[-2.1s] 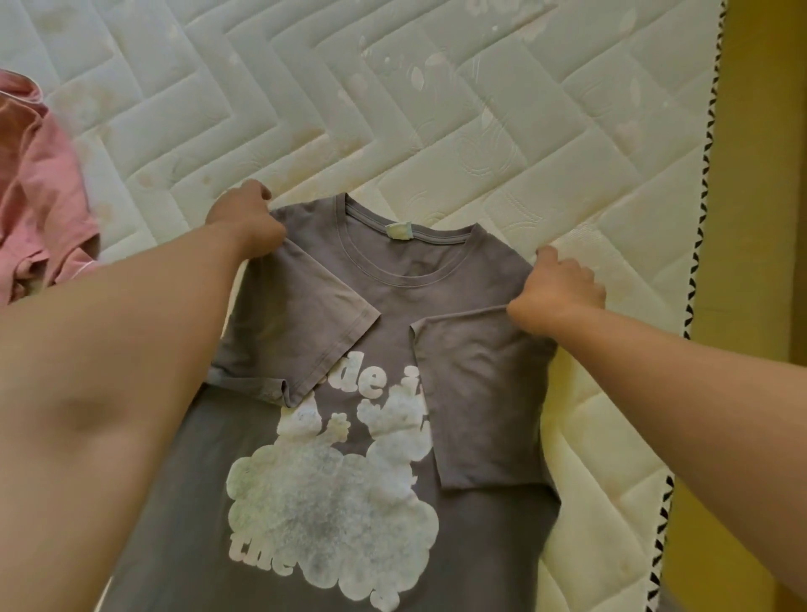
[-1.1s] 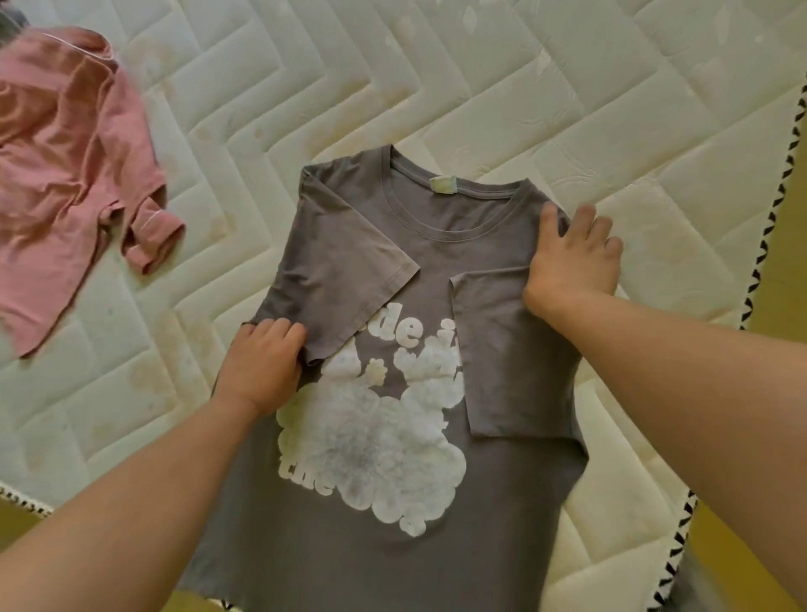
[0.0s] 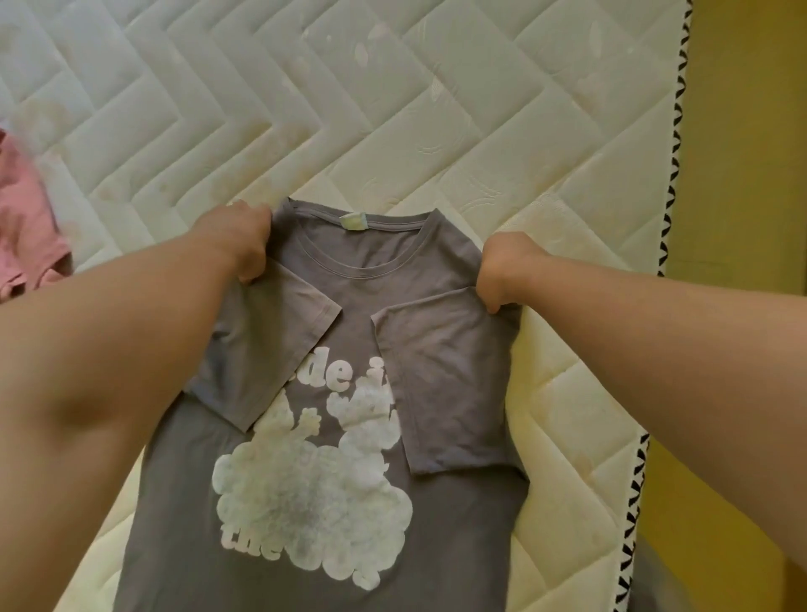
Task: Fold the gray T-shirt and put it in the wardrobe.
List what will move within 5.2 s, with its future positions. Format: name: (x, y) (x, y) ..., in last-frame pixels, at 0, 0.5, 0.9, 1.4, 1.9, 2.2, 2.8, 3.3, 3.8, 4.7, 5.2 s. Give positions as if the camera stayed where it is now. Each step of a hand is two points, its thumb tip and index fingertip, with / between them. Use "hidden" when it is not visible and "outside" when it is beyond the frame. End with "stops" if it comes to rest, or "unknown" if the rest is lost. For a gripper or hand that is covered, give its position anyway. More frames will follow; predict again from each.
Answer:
gray T-shirt with white print: (334, 435) (336, 435) (340, 377) (318, 497) (305, 485) (299, 489) (309, 484) (310, 491) (313, 497) (329, 510) (346, 505)
left hand: (245, 274)/(254, 230) (264, 298)/(249, 271) (266, 215)/(241, 196) (158, 445)/(159, 446) (163, 554)/(172, 543) (143, 588)/(155, 574) (175, 601)/(191, 592) outside (136, 510)/(145, 514) (266, 412)/(260, 387) (370, 421)/(356, 409)
right hand: (496, 306)/(499, 283) (470, 314)/(483, 295) (476, 229)/(484, 214) (413, 519)/(422, 529) (399, 603)/(392, 599) outside outside outside (437, 577)/(472, 572) (500, 429)/(528, 411) (496, 410)/(515, 416)

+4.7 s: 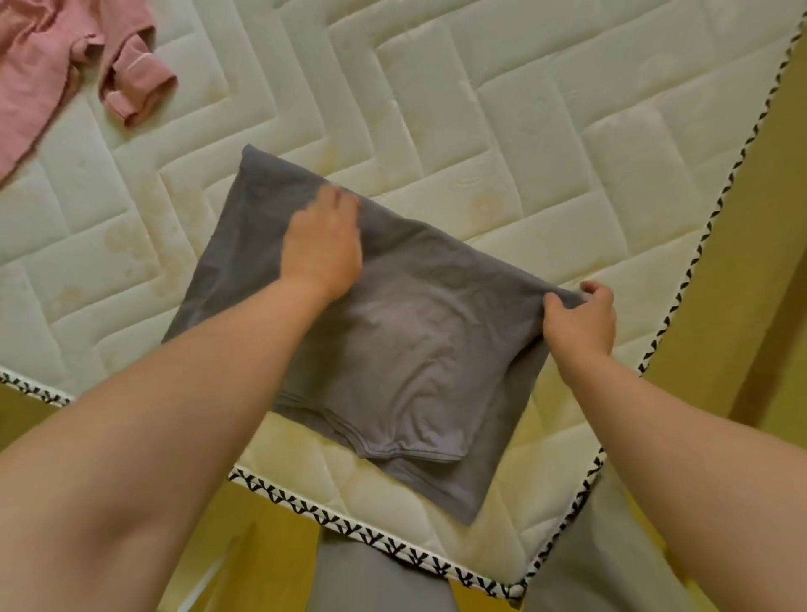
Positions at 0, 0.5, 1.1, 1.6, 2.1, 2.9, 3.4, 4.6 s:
gray T-shirt with white print: (385, 328) (404, 326) (384, 303) (539, 311) (458, 319) (445, 297) (442, 298) (461, 282)
left hand: (352, 225)/(349, 202) (442, 259)/(430, 248) (511, 385)/(457, 350) (661, 399)/(682, 390) (425, 342)/(431, 324) (350, 370)/(353, 374) (346, 365)/(332, 353) (515, 294)/(444, 262)
right hand: (551, 295)/(575, 288) (552, 278)/(564, 289) (529, 289)/(527, 302) (774, 199)/(747, 210) (426, 174)/(425, 179) (398, 154)/(409, 151) (409, 152)/(430, 145) (477, 201)/(507, 196)

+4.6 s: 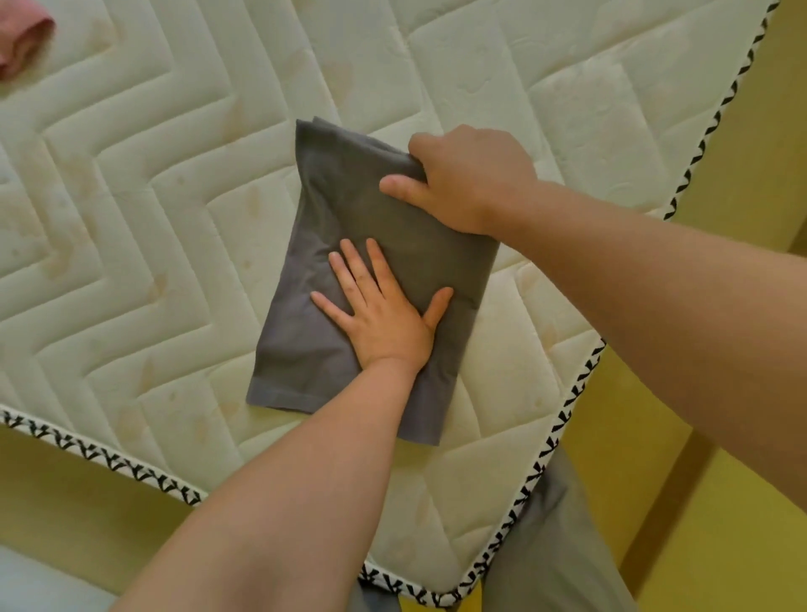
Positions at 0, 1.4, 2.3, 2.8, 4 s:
gray T-shirt with white print: (378, 271) (375, 306) (383, 306) (398, 286) (384, 263)
left hand: (445, 285)/(367, 248) (385, 170)/(399, 174) (399, 174)/(409, 182) (358, 152)/(369, 144) (479, 313)/(406, 250)
right hand: (383, 175)/(424, 169) (485, 253)/(469, 220) (476, 204)/(492, 205) (504, 178)/(515, 166) (396, 185)/(430, 184)

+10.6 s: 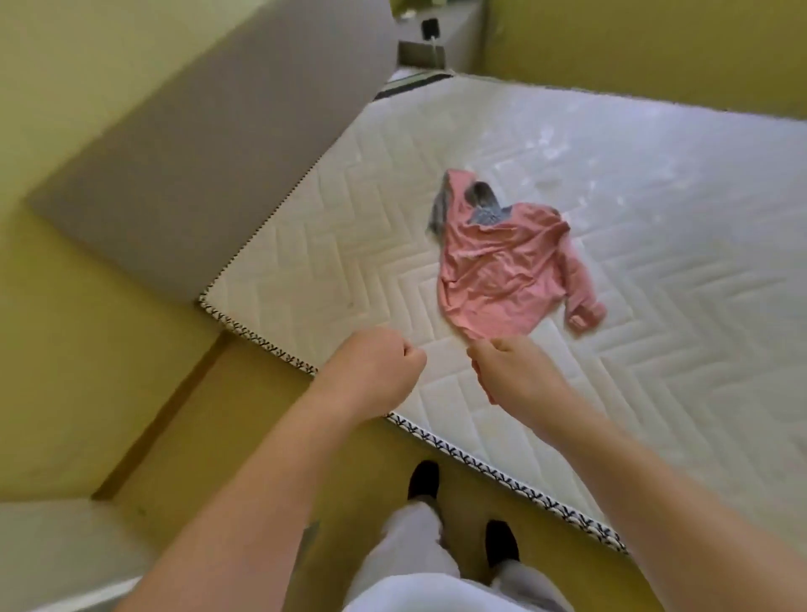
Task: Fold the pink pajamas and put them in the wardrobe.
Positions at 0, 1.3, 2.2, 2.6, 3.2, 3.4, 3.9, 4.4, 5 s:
pink pajama top: (504, 265) (507, 255) (602, 245) (695, 263) (762, 252) (748, 305) outside outside outside
left hand: (405, 354)/(388, 380) (472, 273)/(470, 277) outside outside unknown
right hand: (477, 349)/(481, 373) (470, 282)/(475, 287) (805, 220)/(789, 217) outside outside outside unknown

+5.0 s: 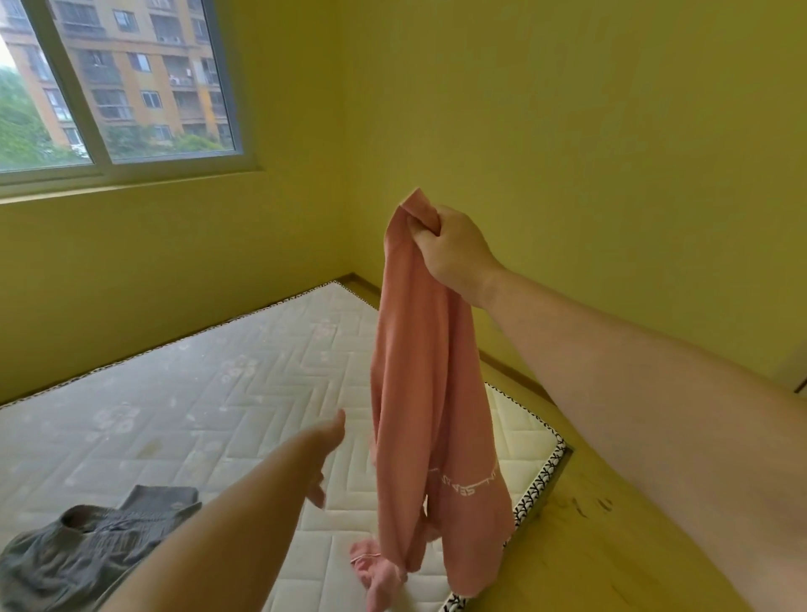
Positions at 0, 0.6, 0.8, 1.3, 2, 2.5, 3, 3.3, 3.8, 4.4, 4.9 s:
pink pajama top: (429, 404) (471, 427) (497, 429) (512, 413) (513, 414) (508, 420) (533, 407) (522, 416) (480, 427) (364, 290) (331, 254)
left hand: (344, 410)/(320, 457) (429, 465)/(448, 454) (439, 463)/(435, 455) (396, 411)/(417, 412) (503, 390)/(509, 357) (485, 403)/(482, 394) (438, 476)/(423, 477) (367, 406)/(369, 417) (348, 351)/(361, 352) (249, 239)/(247, 241) (244, 266)/(243, 273)
right hand: (413, 220)/(418, 239) (449, 246)/(447, 263) (485, 247)/(484, 263) (571, 276)/(566, 292) (500, 266)/(508, 280) (536, 250)/(539, 264) (603, 243)/(599, 262) (614, 264)/(614, 280) (557, 344)/(544, 343) (411, 201)/(408, 210) (378, 213)/(376, 215)

